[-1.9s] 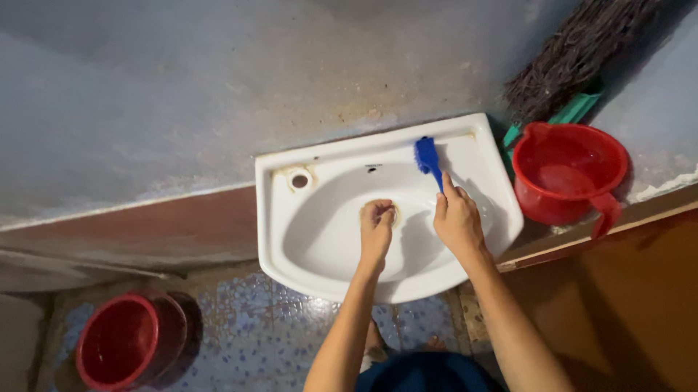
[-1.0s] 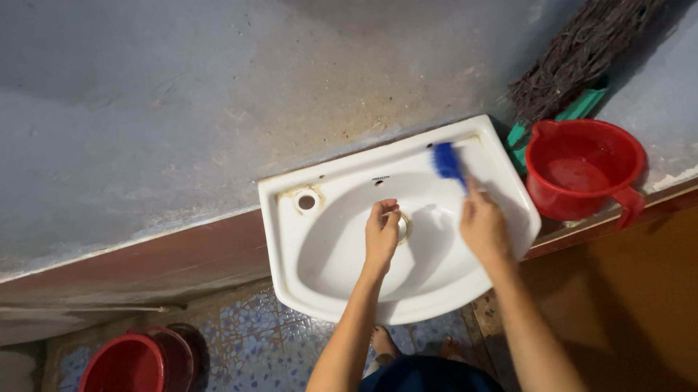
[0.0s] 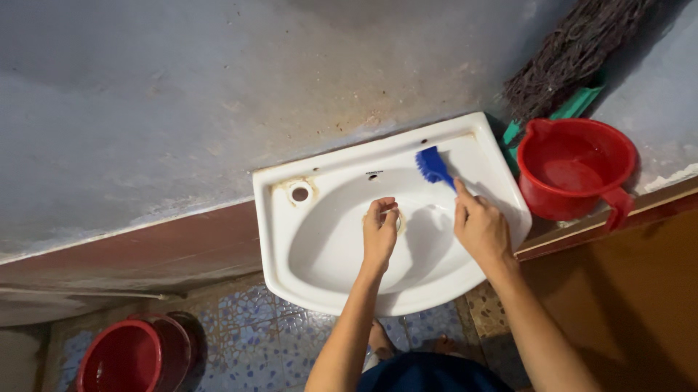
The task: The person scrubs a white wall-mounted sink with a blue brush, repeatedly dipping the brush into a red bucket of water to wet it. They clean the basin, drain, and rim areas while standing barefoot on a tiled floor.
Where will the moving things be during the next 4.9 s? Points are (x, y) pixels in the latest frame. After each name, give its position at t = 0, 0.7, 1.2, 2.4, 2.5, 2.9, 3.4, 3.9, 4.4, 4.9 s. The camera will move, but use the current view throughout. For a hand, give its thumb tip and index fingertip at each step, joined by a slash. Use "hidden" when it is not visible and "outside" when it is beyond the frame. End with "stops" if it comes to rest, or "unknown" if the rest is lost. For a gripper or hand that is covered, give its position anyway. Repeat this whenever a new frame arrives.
blue scrub brush: (441, 173) (453, 168) (493, 165) (446, 172) (477, 163) (486, 141) (430, 165) (429, 182) (442, 160) (456, 170)
left hand: (392, 211)/(392, 201) (410, 211)/(410, 206) (401, 211)/(401, 204) (404, 211)/(404, 205) (402, 211)/(402, 205) (396, 211)/(396, 202) (423, 192)/(440, 195) (444, 176)/(454, 182) (472, 156)/(474, 150) (460, 197)/(454, 211)
right hand: (459, 203)/(458, 182) (466, 203)/(462, 182) (497, 192)/(501, 168) (462, 202)/(458, 178) (485, 192)/(485, 170) (491, 170)/(494, 147) (445, 192)/(447, 169) (540, 152)/(552, 150) (494, 135)/(492, 139) (534, 143)/(542, 157)

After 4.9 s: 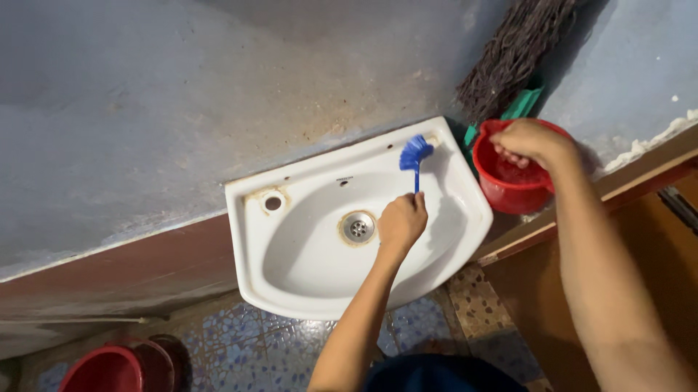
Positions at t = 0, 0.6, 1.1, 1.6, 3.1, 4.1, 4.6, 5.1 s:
blue scrub brush: (417, 167) (427, 177) (426, 159) (401, 170) (409, 174) (435, 169) (452, 162) (434, 138)
left hand: (421, 192)/(418, 206) (426, 205)/(415, 211) (424, 185)/(413, 191) (406, 183)/(415, 187) (408, 194)/(416, 190) (373, 222)/(377, 216) (380, 222)/(383, 216) (380, 219)/(383, 214)
right hand: (489, 138)/(497, 151) (507, 143)/(511, 145) (423, 76)/(426, 85) (403, 217)/(406, 196) (425, 202)/(432, 178) (448, 202)/(451, 178) (457, 199)/(457, 173) (446, 177)/(450, 150)

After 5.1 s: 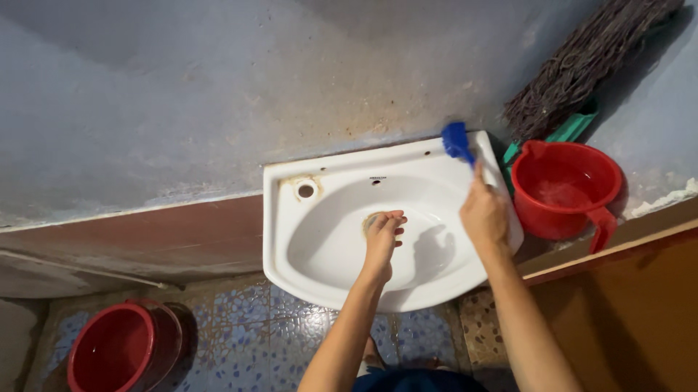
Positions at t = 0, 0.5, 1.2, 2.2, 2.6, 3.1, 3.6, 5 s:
blue scrub brush: (464, 150) (469, 155) (480, 155) (459, 160) (473, 157) (459, 162) (495, 154) (382, 164)
left hand: (398, 221)/(402, 216) (403, 216)/(409, 210) (404, 219)/(407, 212) (422, 221)/(427, 215) (428, 222)/(430, 214) (426, 228)/(427, 219) (406, 221)/(409, 214) (332, 218)/(335, 208)
right hand: (470, 189)/(478, 164) (475, 191)/(492, 165) (474, 196)/(487, 165) (477, 190)/(484, 162) (473, 191)/(482, 163) (474, 188)/(481, 162) (483, 187)/(494, 161) (413, 193)/(419, 172)

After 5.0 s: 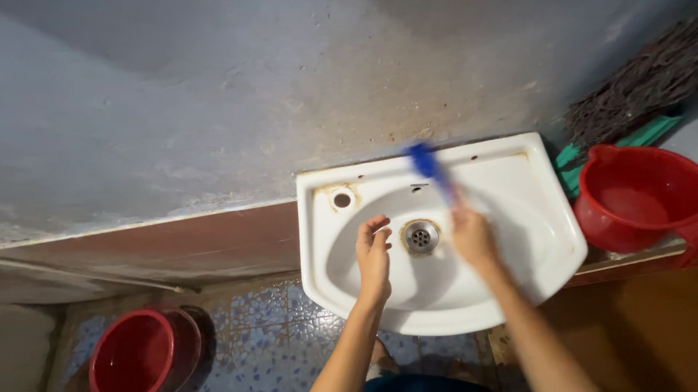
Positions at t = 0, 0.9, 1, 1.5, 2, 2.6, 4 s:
blue scrub brush: (434, 172) (417, 184) (470, 170) (350, 187) (296, 215) (290, 211) (361, 194)
left hand: (382, 233)/(384, 220) (366, 240)/(365, 225) (343, 243)/(342, 231) (289, 261)/(287, 249) (270, 271)/(267, 260) (268, 269)/(266, 257) (306, 257)/(305, 245)
right hand: (470, 204)/(476, 180) (448, 223)/(450, 215) (478, 214)/(489, 189) (366, 220)/(365, 190) (319, 237)/(314, 209) (312, 238)/(308, 209) (384, 233)/(384, 199)

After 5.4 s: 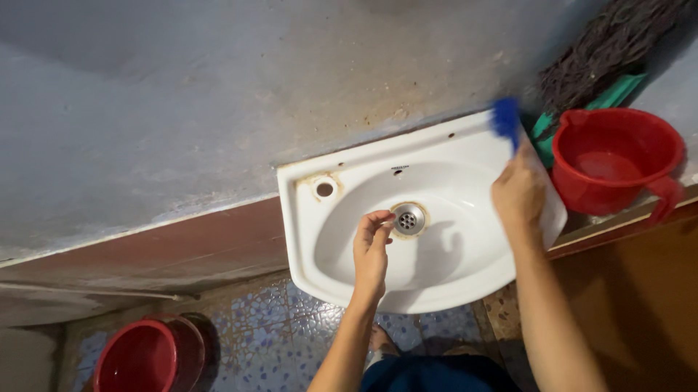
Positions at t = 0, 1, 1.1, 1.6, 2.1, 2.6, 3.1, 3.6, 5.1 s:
blue scrub brush: (510, 131) (521, 130) (461, 145) (390, 158) (338, 178) (293, 186) (289, 197) (336, 203) (309, 199)
left hand: (387, 225)/(390, 216) (392, 225)/(395, 214) (406, 221)/(408, 211) (402, 192)/(410, 196) (330, 209)/(347, 225) (299, 213)/(319, 228) (288, 222)/(308, 243) (330, 230)/(345, 247) (290, 256)/(292, 248)
right hand: (510, 164)/(527, 140) (520, 165)/(534, 138) (467, 189)/(473, 159) (467, 204)/(475, 171) (447, 216)/(441, 197) (437, 217)/(430, 204) (434, 224)/(428, 213) (420, 229)/(414, 220) (325, 217)/(318, 202)

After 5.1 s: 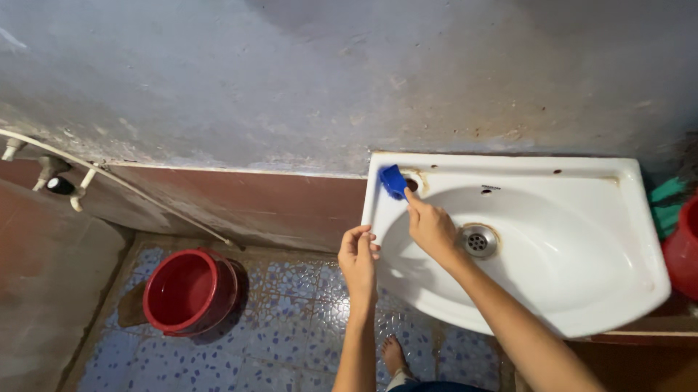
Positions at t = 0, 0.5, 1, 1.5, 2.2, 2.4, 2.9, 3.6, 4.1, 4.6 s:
blue scrub brush: (400, 189) (396, 201) (396, 220) (399, 200) (395, 205) (396, 181) (419, 194) (409, 183) (478, 193) (607, 201)
left hand: (366, 235)/(369, 229) (374, 233)/(377, 226) (375, 237)/(378, 229) (375, 237)/(379, 231) (373, 240)/(378, 235) (374, 241)/(380, 235) (370, 241)/(376, 236) (390, 238)/(396, 232) (429, 234)/(436, 228) (462, 248)/(470, 244)
right hand: (411, 210)/(406, 195) (406, 218)/(402, 200) (411, 236)/(404, 214) (416, 225)/(408, 201) (423, 225)/(409, 199) (420, 206)/(407, 181) (436, 221)/(423, 195) (433, 200)/(420, 181) (496, 225)/(488, 197) (615, 222)/(612, 204)

